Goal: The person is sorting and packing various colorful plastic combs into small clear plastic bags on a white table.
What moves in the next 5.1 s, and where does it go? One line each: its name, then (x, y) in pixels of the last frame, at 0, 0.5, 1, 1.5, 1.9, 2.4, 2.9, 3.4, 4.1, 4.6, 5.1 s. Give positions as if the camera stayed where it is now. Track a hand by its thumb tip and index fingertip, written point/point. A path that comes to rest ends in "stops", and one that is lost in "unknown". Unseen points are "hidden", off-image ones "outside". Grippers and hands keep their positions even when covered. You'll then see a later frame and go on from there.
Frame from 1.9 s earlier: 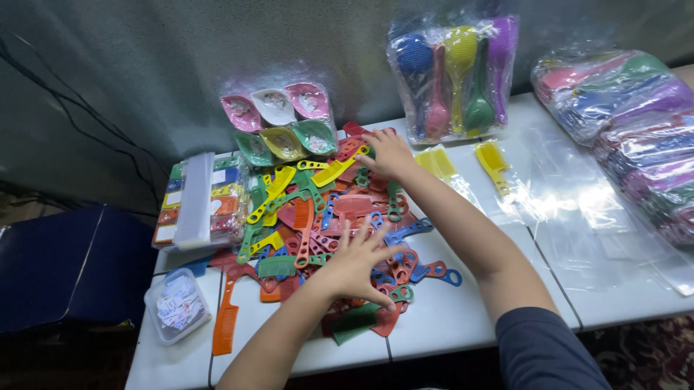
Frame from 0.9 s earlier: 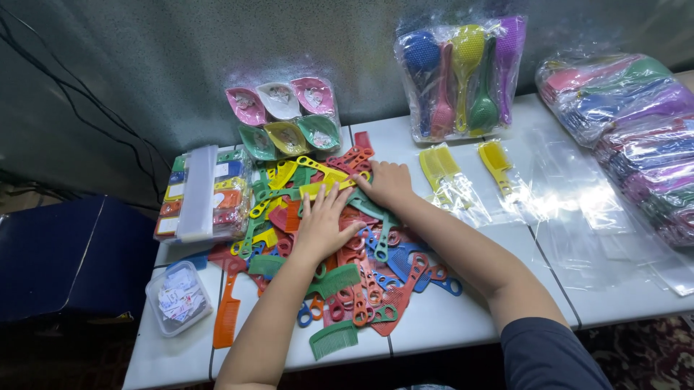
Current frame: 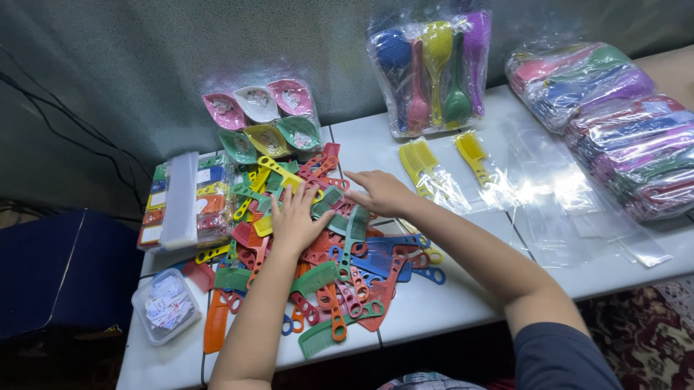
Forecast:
pile of colorful plastic combs: (314, 247) (311, 247) (310, 246) (305, 248) stops
stack of bagged yellow combs: (426, 169) (426, 169) (426, 169) (426, 169) (426, 169) (426, 169) (426, 169) (426, 169) (418, 172) (401, 174) (396, 131)
pale yellow comb in clear bag: (425, 249) (425, 249) (391, 208) (403, 227) (403, 220) (401, 218) (388, 206) (419, 180) (417, 176) (398, 175) hidden
left hand: (334, 212)/(318, 187) (322, 206)/(308, 184) (373, 285)/(370, 225) (389, 276)/(399, 250) (380, 267)/(382, 246) (378, 258)/(367, 247) (386, 259)/(384, 236) (383, 259)/(379, 239) (382, 254)/(378, 233) (373, 200)/(374, 166) (392, 154)/(385, 141)
right hand: (346, 191)/(344, 172) (388, 296)/(377, 233) (378, 222)/(372, 217) (380, 221)/(388, 198) (386, 216)/(392, 194) (410, 181)/(415, 172) (389, 220)/(394, 196) (411, 190)/(415, 157) (409, 182)/(427, 157) (392, 173)/(395, 148) (432, 122)/(397, 138)

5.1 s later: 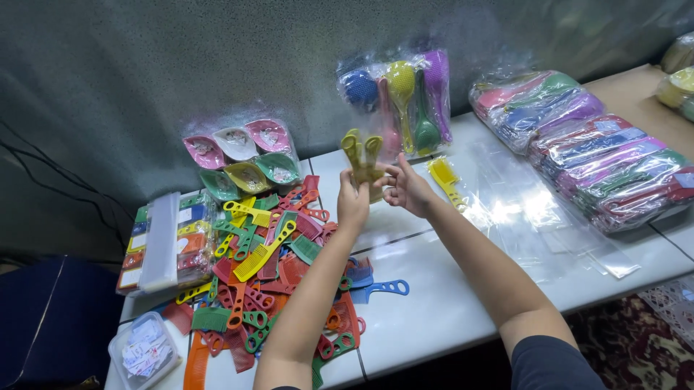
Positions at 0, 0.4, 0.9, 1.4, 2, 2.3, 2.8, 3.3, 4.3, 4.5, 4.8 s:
stack of bagged yellow combs: (363, 163) (365, 176) (370, 180) (370, 178) (367, 179) (371, 177) (372, 180) (366, 179) (378, 190) (379, 187) (388, 181)
left hand: (366, 184)/(358, 172) (365, 201)/(354, 177) (376, 193)/(364, 172) (374, 197)/(372, 182) (368, 200)/(362, 186) (371, 195)/(364, 182) (375, 201)/(358, 173) (368, 202)/(361, 183) (359, 191)/(370, 164) (341, 171)/(349, 144) (351, 166)/(360, 156)
right hand: (400, 152)/(371, 167) (384, 180)/(385, 162) (382, 187)/(379, 169) (383, 196)/(385, 173) (378, 206)/(371, 187) (379, 197)/(373, 182) (374, 199)/(377, 171) (377, 199)/(376, 177) (376, 192)/(376, 195) (383, 187)/(384, 195) (390, 184)/(384, 194)

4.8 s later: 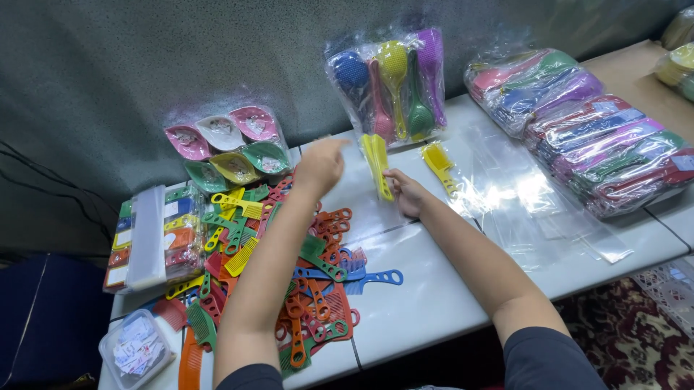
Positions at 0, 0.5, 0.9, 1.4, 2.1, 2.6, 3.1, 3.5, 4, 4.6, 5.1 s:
stack of bagged yellow combs: (378, 168) (377, 169) (373, 172) (369, 177) (366, 178) (359, 180) (343, 165) (332, 156) (330, 158) (326, 158) (318, 170)
left hand: (340, 153)/(350, 142) (376, 292)/(378, 287) (374, 275)/(366, 259) (355, 250)/(355, 221) (344, 219)/(311, 184) (329, 218)/(305, 189) (323, 210)/(310, 208) (325, 209)/(313, 187) (322, 208)/(312, 190) (317, 205)/(310, 188) (313, 198)/(309, 172)
right hand: (381, 171)/(376, 181) (382, 171)/(378, 180) (375, 176)/(372, 178) (369, 181)/(366, 184) (364, 184)/(364, 190) (357, 189)/(359, 188) (340, 172)/(350, 162) (330, 162)/(341, 142) (346, 171)/(343, 157) (334, 156)/(321, 150) (312, 167)/(306, 169)

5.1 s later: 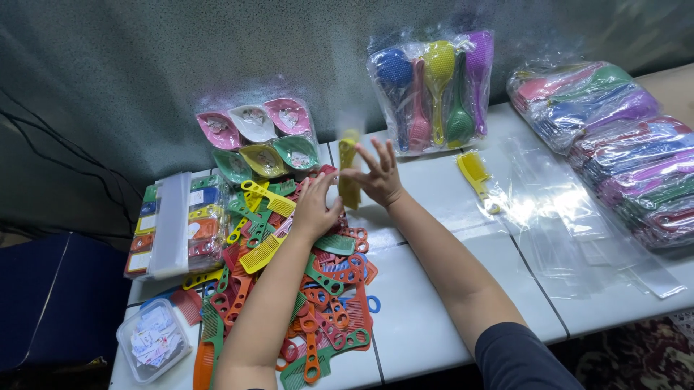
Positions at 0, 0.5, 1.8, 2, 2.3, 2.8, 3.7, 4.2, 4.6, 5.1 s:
stack of bagged yellow combs: (349, 171) (343, 176) (346, 172) (344, 187) (334, 191) (349, 168) (354, 159) stops
left hand: (341, 200)/(339, 172) (342, 201)/(335, 188) (342, 199)/(338, 177) (335, 193)/(336, 178) (320, 182)/(322, 178) (332, 188)/(323, 161) (341, 205)/(320, 198) stops
right hand: (343, 167)/(337, 170) (355, 162)/(354, 154) (369, 160)/(337, 165) (376, 146)/(348, 144) (345, 150)/(336, 164) (345, 169)/(357, 158) (355, 160)/(351, 143) (347, 156)/(354, 141) (349, 165)/(358, 141) (351, 167)/(364, 140)

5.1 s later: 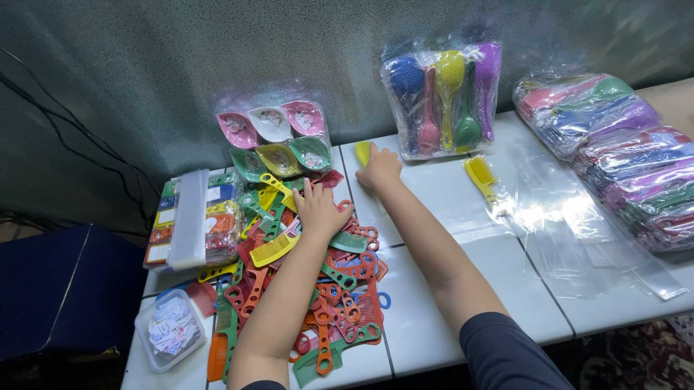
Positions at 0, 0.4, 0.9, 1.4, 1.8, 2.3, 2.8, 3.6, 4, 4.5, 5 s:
stack of bagged yellow combs: (364, 159) (354, 157) (351, 153) (351, 151) (360, 166) (361, 167) (359, 167) (350, 160) (353, 161) (353, 160) (360, 168)
right hand: (360, 170)/(373, 145) (344, 168)/(363, 144) (343, 152)/(351, 137) (347, 154)/(352, 139) (356, 147)/(363, 139) (359, 161)/(369, 155) (357, 162)/(368, 154) (336, 171)/(357, 140) (341, 171)/(360, 141) (340, 168)/(360, 140) (377, 153)/(388, 150)

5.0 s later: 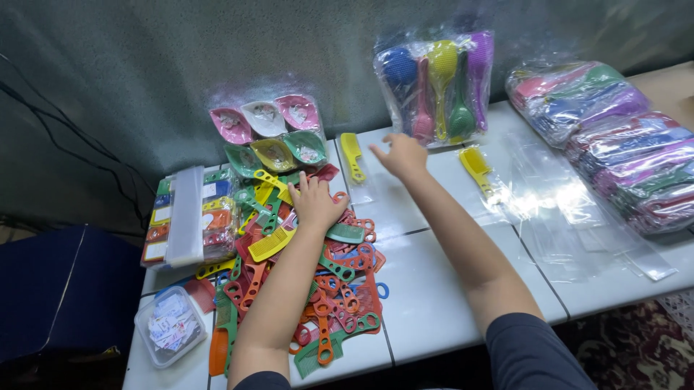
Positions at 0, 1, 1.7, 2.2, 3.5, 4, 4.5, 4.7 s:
yellow comb in clear bag: (478, 173) (425, 177) (435, 194) stops
left hand: (348, 197)/(326, 190) (339, 170)/(324, 168) (314, 106)/(313, 105) (294, 103)/(307, 104) (278, 223)/(266, 211) (293, 236)/(270, 214) (287, 246)/(278, 227) (284, 249)/(275, 226)
right hand: (371, 145)/(383, 142) (417, 180)/(428, 160) (366, 202)/(364, 187) (323, 336)/(295, 306) (323, 310)/(306, 309) (325, 306)/(313, 301) (386, 179)/(382, 172) (424, 157)/(420, 150)

